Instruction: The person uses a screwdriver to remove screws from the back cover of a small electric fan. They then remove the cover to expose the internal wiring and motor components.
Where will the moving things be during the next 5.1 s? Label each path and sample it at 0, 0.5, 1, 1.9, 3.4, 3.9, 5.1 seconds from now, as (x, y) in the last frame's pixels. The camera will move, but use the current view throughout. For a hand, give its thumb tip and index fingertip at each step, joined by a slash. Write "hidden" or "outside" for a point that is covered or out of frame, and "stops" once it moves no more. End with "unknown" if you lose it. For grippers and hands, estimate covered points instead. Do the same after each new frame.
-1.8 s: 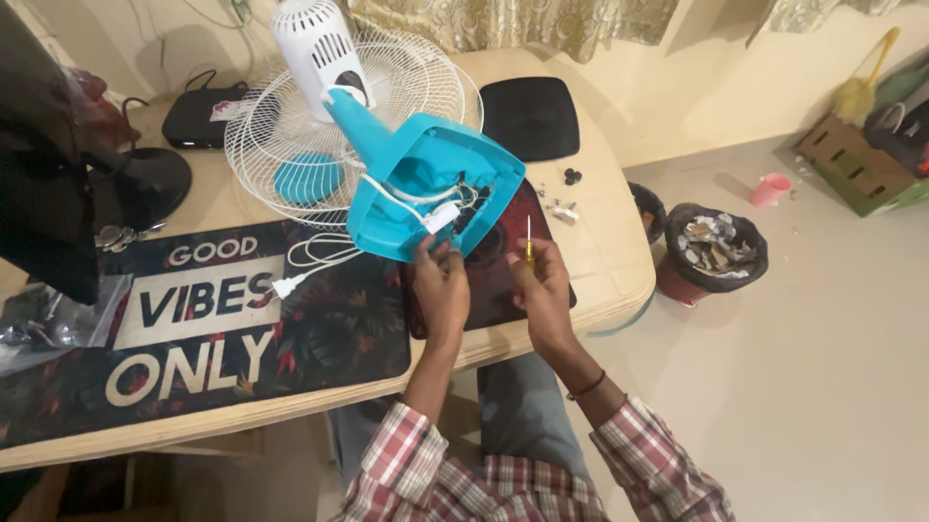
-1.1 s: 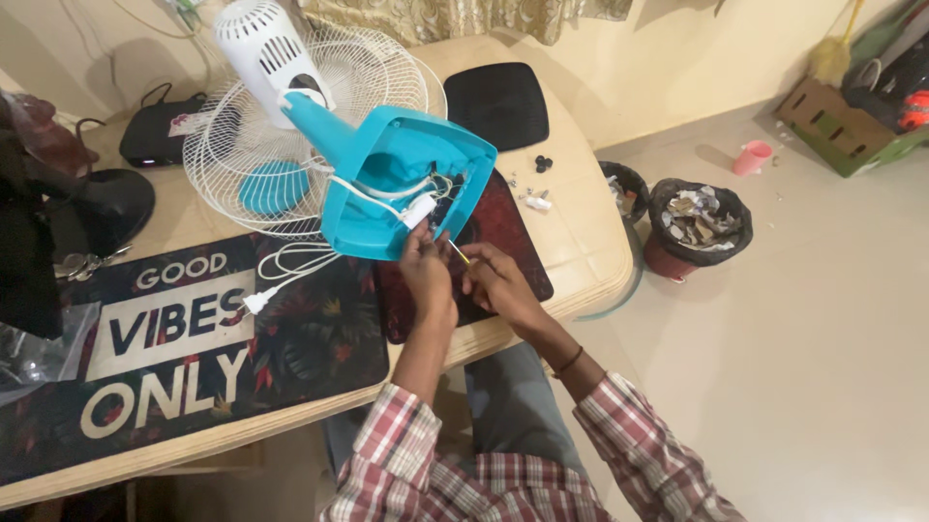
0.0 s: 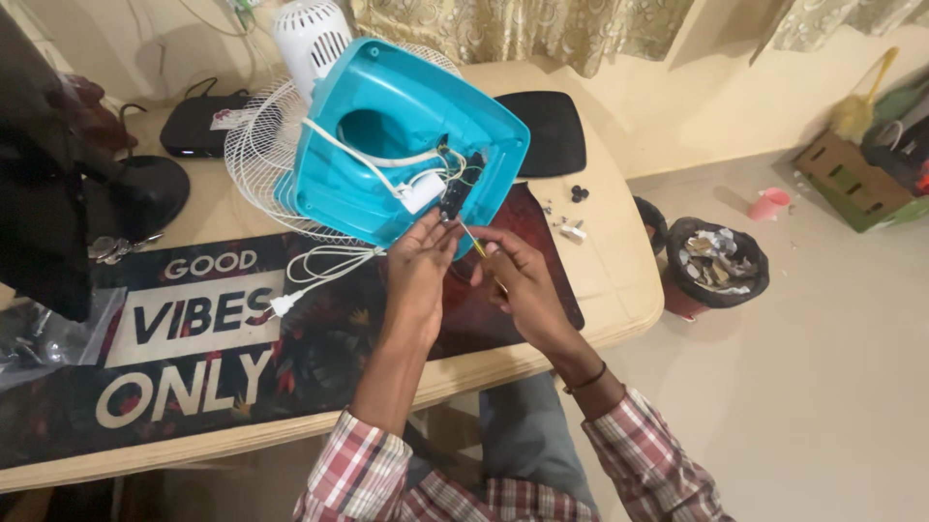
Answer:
right hand: (488, 248)/(469, 232) (478, 257)/(467, 244) (487, 246)/(465, 237) (490, 244)/(472, 237) (491, 254)/(489, 234) (491, 243)/(492, 233) (484, 234)/(468, 245)

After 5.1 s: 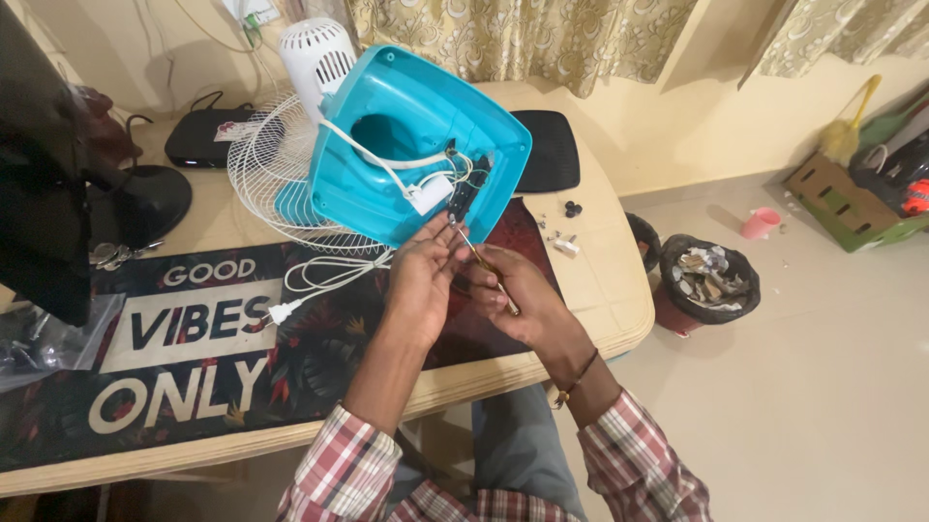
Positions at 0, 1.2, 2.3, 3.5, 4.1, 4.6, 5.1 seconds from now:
teal and white electric fan: (392, 142) (396, 152) (384, 135) (369, 149) (358, 142) (367, 135) (377, 131)
yellow-handled screwdriver: (482, 262) (475, 241) (560, 222) (487, 263) (517, 257) (473, 248) (473, 251)
left hand: (441, 250)/(449, 217) (449, 252)/(455, 220) (441, 245)/(446, 212) (388, 236)/(420, 207) (370, 213)/(397, 183) (393, 218)/(414, 202) (403, 213)/(425, 205)
right hand: (483, 248)/(466, 258) (477, 241)/(474, 254) (525, 213)/(526, 206) (475, 209)/(468, 215) (517, 238)/(508, 216) (485, 255)/(470, 231) (477, 244)/(452, 239)

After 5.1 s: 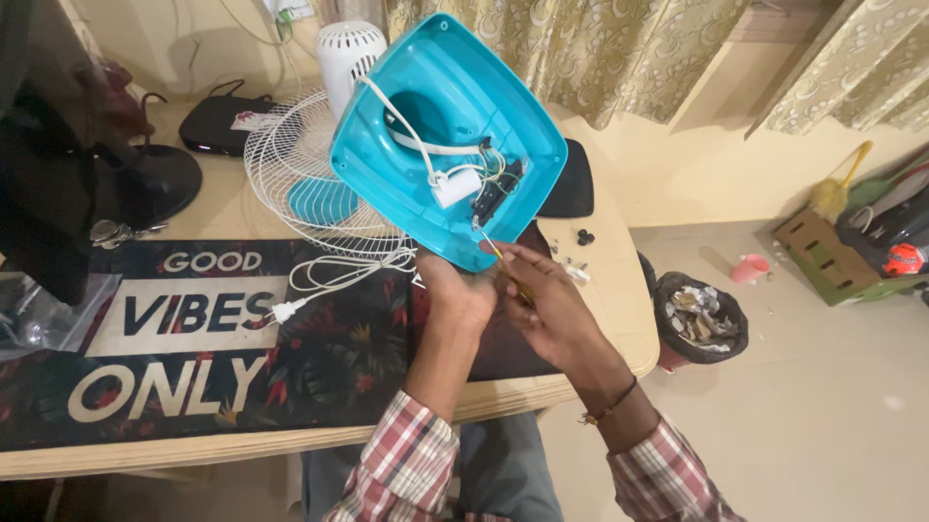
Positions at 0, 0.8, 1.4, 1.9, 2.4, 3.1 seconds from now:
yellow-handled screwdriver: (504, 262) (502, 260) (508, 252) hidden hidden (536, 267)
left hand: (433, 218)/(456, 213) (436, 224)/(459, 212) (432, 217)/(461, 205) (437, 212)/(461, 199) (437, 221)/(463, 204) (429, 208)/(459, 190)
right hand: (509, 256)/(484, 249) (510, 258)/(485, 250) (513, 248)/(490, 255) (513, 261)/(505, 245) (535, 242)/(502, 216) (541, 257)/(515, 253)

